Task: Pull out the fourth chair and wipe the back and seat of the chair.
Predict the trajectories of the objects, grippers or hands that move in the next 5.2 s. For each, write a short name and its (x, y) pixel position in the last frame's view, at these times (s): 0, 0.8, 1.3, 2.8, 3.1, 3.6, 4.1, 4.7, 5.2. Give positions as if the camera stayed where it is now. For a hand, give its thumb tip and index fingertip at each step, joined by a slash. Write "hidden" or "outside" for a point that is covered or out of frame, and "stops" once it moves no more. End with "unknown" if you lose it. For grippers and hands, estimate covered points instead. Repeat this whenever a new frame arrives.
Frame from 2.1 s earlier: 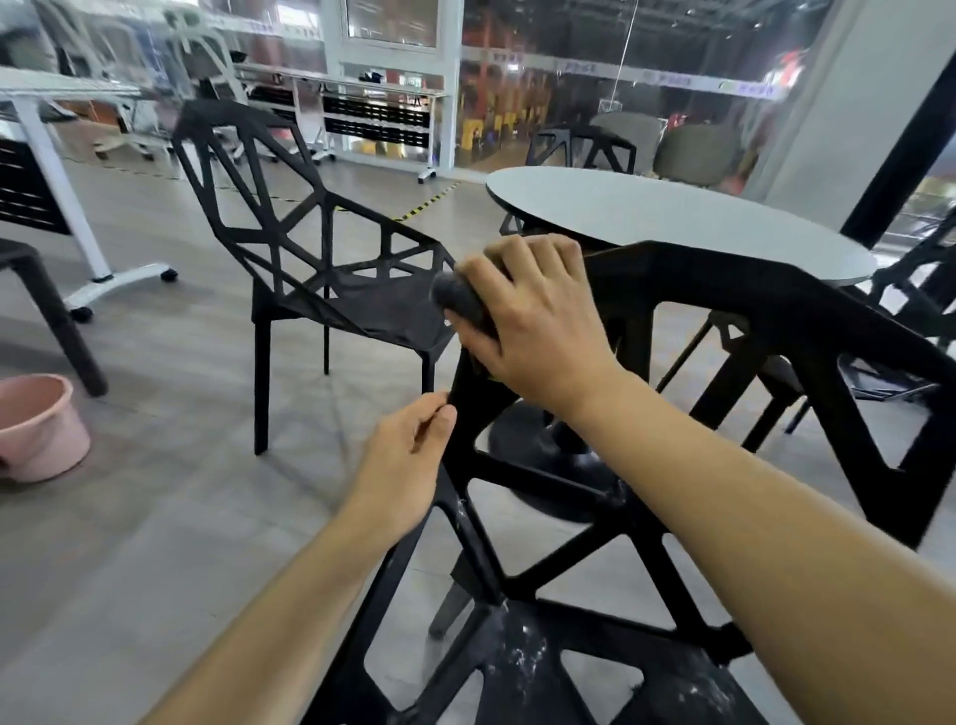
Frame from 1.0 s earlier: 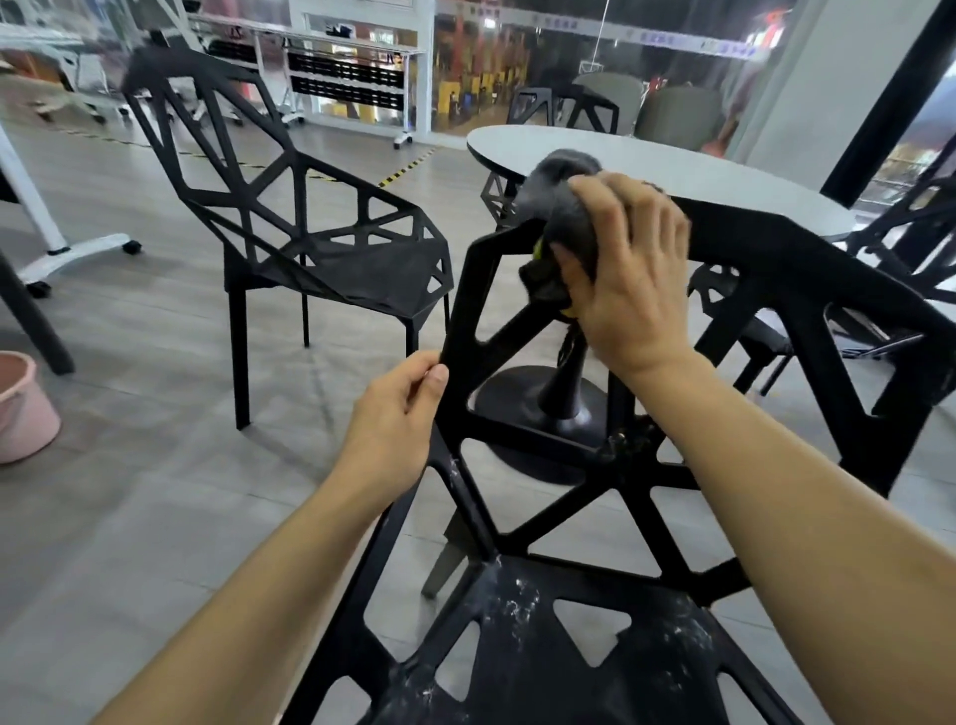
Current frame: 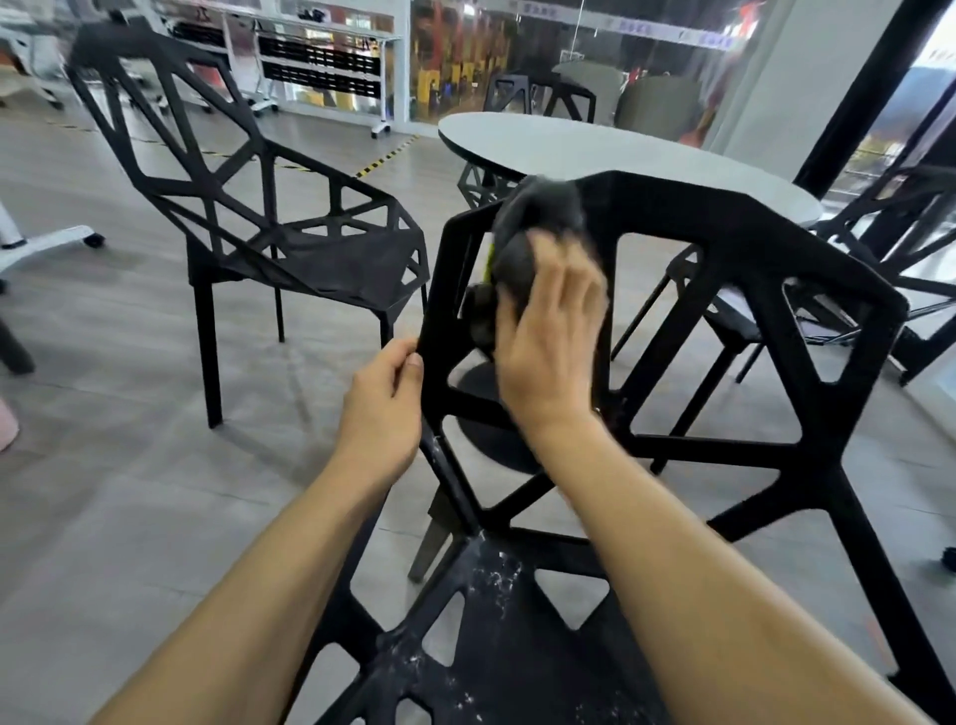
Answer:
gray and yellow cleaning cloth: (523, 247) (503, 292) (566, 357) (614, 206) (566, 367) (627, 359) (584, 342) (429, 474) (417, 419)
left hand: (415, 353)/(439, 345) (414, 352)/(436, 341) (414, 350)/(438, 345) (412, 354)/(434, 344) (413, 354)/(433, 347) (411, 353)/(428, 344) (342, 494)/(378, 469) (350, 532)/(374, 493) (353, 529)/(386, 500)
right hand: (505, 289)/(536, 238) (512, 338)/(522, 282) (569, 402)/(579, 360) (602, 242)/(633, 180) (567, 403)/(574, 356) (615, 400)/(636, 352) (572, 379)/(592, 331) (441, 485)/(447, 441) (426, 462)/(434, 413)

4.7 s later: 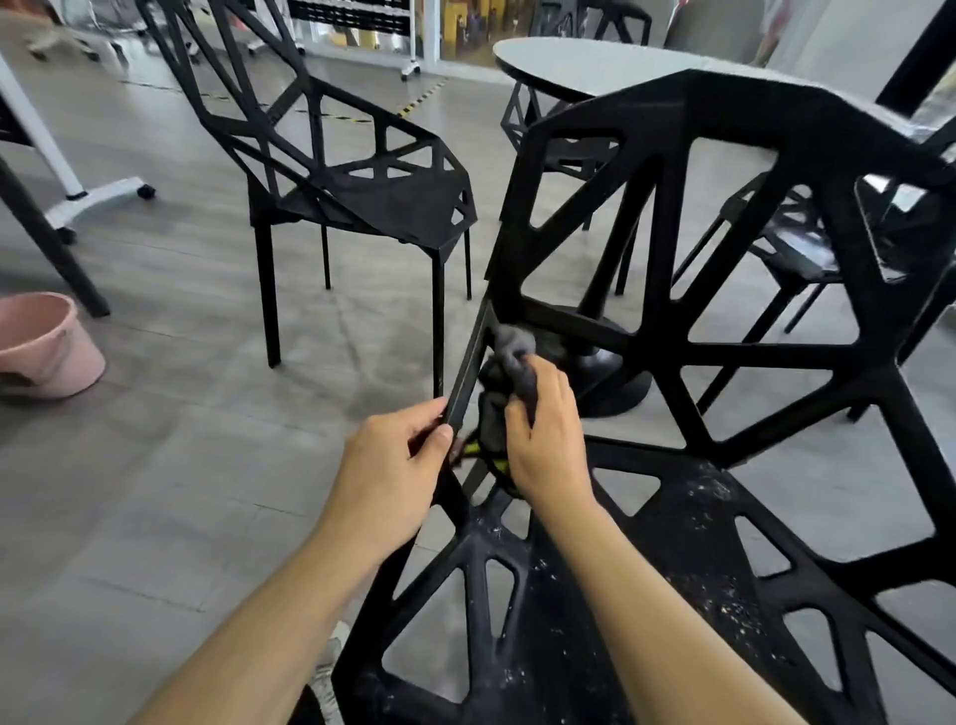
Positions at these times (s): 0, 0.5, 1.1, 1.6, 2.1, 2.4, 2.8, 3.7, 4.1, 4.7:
gray and yellow cleaning cloth: (503, 386) (494, 334) (493, 339) (446, 413) (408, 538) (433, 594) (382, 706) (409, 574) (463, 496) (500, 445)
left hand: (444, 425)/(461, 394) (446, 424)/(475, 398) (446, 420)/(477, 395) (393, 402)/(426, 409) (390, 457)/(422, 473) (431, 478)/(429, 483) (437, 478)/(433, 470) (428, 451)/(426, 455) (422, 445)/(425, 447) (421, 438)/(421, 438)
right hand: (516, 396)/(520, 356) (502, 374)/(510, 329) (493, 366)/(505, 321) (464, 469)/(448, 409) (431, 591)/(411, 526) (454, 615)/(443, 552) outside/(392, 679) (401, 604)/(427, 560) (488, 510)/(492, 497) (498, 462)/(521, 443)

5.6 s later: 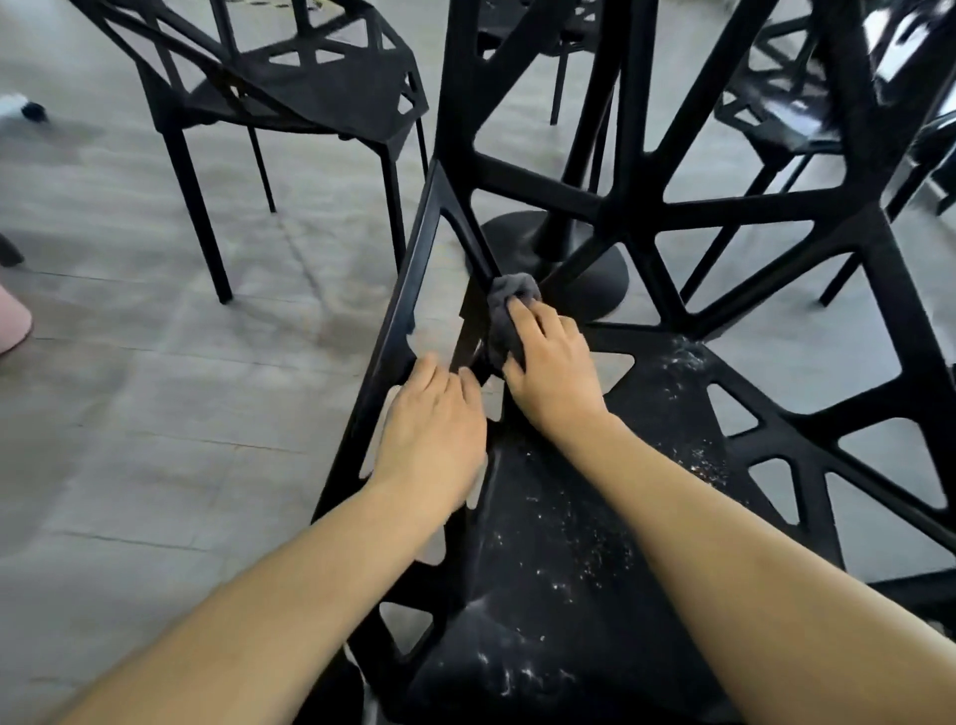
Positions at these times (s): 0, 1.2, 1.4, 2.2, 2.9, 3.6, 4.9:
gray and yellow cleaning cloth: (509, 312) (519, 332) (501, 331) (489, 331) (516, 338) (587, 383) (667, 393)
left hand: (461, 408)/(459, 361) (458, 398)/(475, 396) (457, 402)/(477, 398) (460, 391)/(476, 395) (466, 399)/(475, 397) (445, 404)/(457, 404) (528, 431)/(476, 340)
right hand: (511, 362)/(516, 308) (517, 361)/(525, 336) (512, 341)/(520, 330) (495, 354)/(497, 330) (516, 368)/(527, 345) (586, 419)/(587, 392) (672, 425)/(683, 387)

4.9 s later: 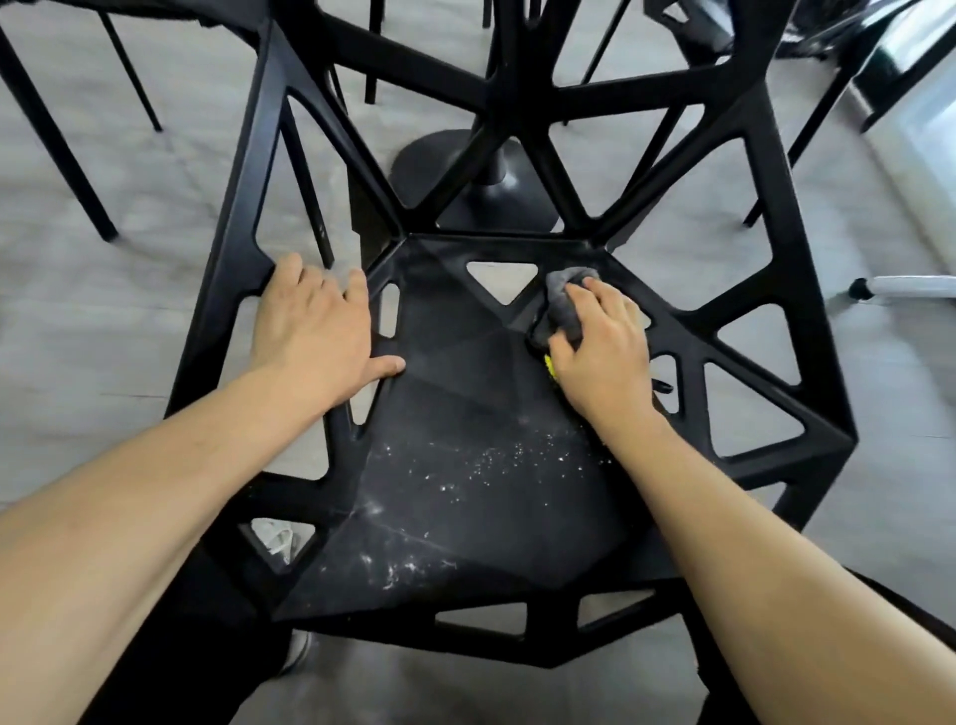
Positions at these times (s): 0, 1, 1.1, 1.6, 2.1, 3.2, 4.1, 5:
gray and yellow cleaning cloth: (562, 306) (318, 456) (306, 500) (550, 376) (347, 454) (560, 315) (586, 229) (718, 63)
left hand: (412, 351)/(352, 257) (269, 311)/(320, 285) (284, 316)/(337, 297) (295, 368)/(364, 332) (293, 372)/(360, 332) (472, 334)/(458, 298) (495, 319)/(476, 269) (511, 311)/(480, 286)
right hand: (565, 338)/(578, 300) (317, 518)/(327, 458) (313, 568)/(316, 493) (548, 397)/(558, 384) (349, 503)/(369, 449) (562, 343)/(566, 302) (596, 232)/(614, 210) (728, 107)/(750, 53)

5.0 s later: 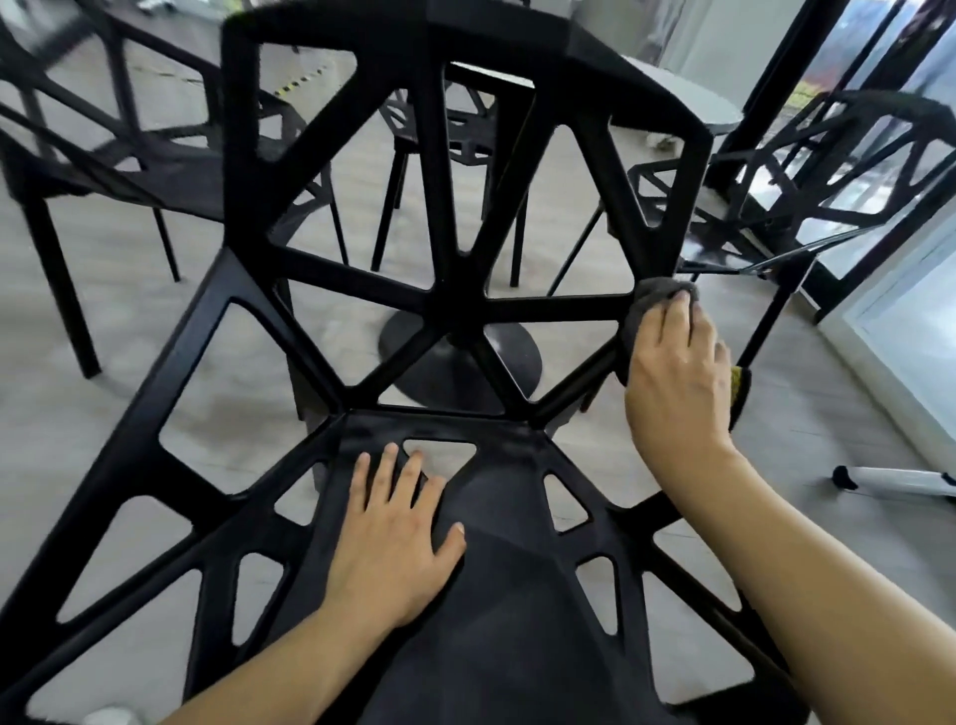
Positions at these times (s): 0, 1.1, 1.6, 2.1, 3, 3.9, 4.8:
gray and yellow cleaning cloth: (657, 314) (460, 297) (507, 392) (513, 441) (722, 540) (571, 401) (514, 414)
left hand: (459, 526)/(433, 487) (457, 520)/(434, 479) (458, 523)/(433, 485) (451, 524)/(428, 491) (456, 510)/(432, 480) (463, 506)/(436, 477) (465, 505)/(440, 476)
right hand: (670, 352)/(685, 309) (462, 339)/(432, 293) (474, 427)/(459, 397) (516, 438)/(512, 418) (720, 506)/(739, 512) (568, 417)/(575, 388) (537, 432)/(537, 421)

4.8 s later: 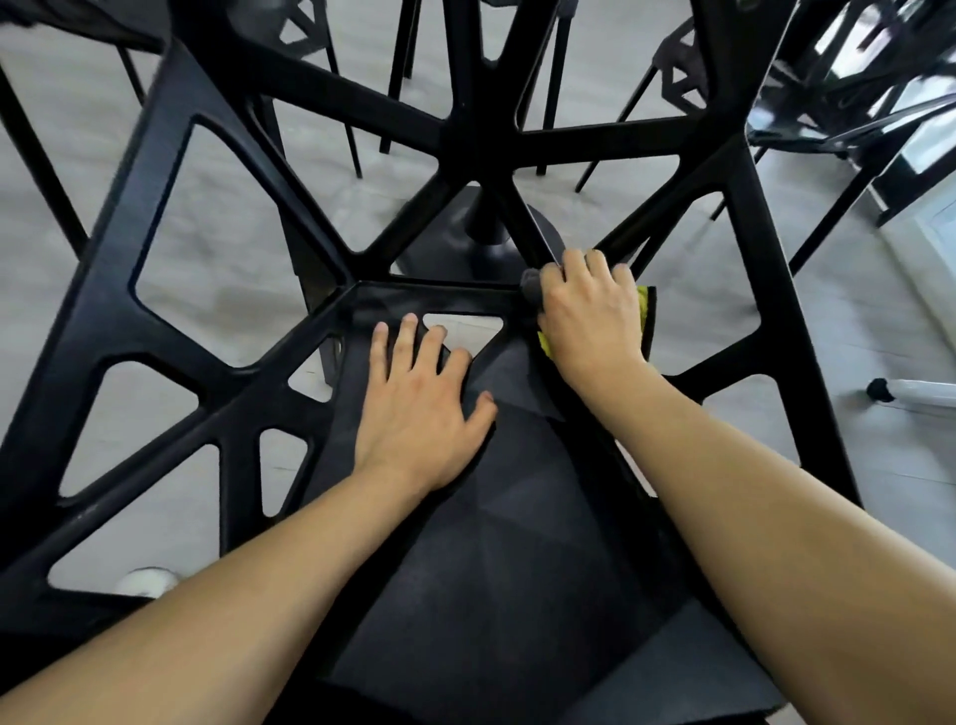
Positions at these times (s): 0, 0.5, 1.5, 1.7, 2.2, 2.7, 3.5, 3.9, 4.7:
gray and yellow cleaning cloth: (544, 296) (524, 318) (713, 459) (830, 541) (577, 651) (530, 692) (818, 452) (739, 167) (820, 411)
left hand: (487, 390)/(459, 361) (485, 389)/(457, 364) (455, 383)/(458, 354) (452, 388)/(452, 361) (472, 465)/(475, 420) (468, 537)/(470, 478) (602, 492)/(595, 430) (596, 500)/(581, 443) (577, 476)/(560, 421)
right hand: (569, 317)/(570, 304) (528, 315)/(547, 296) (735, 508)/(741, 471) (846, 581)/(837, 525) (567, 719)/(579, 629) outside/(522, 678) (807, 481)/(846, 397) (753, 154)/(767, 160) (832, 433)/(880, 394)

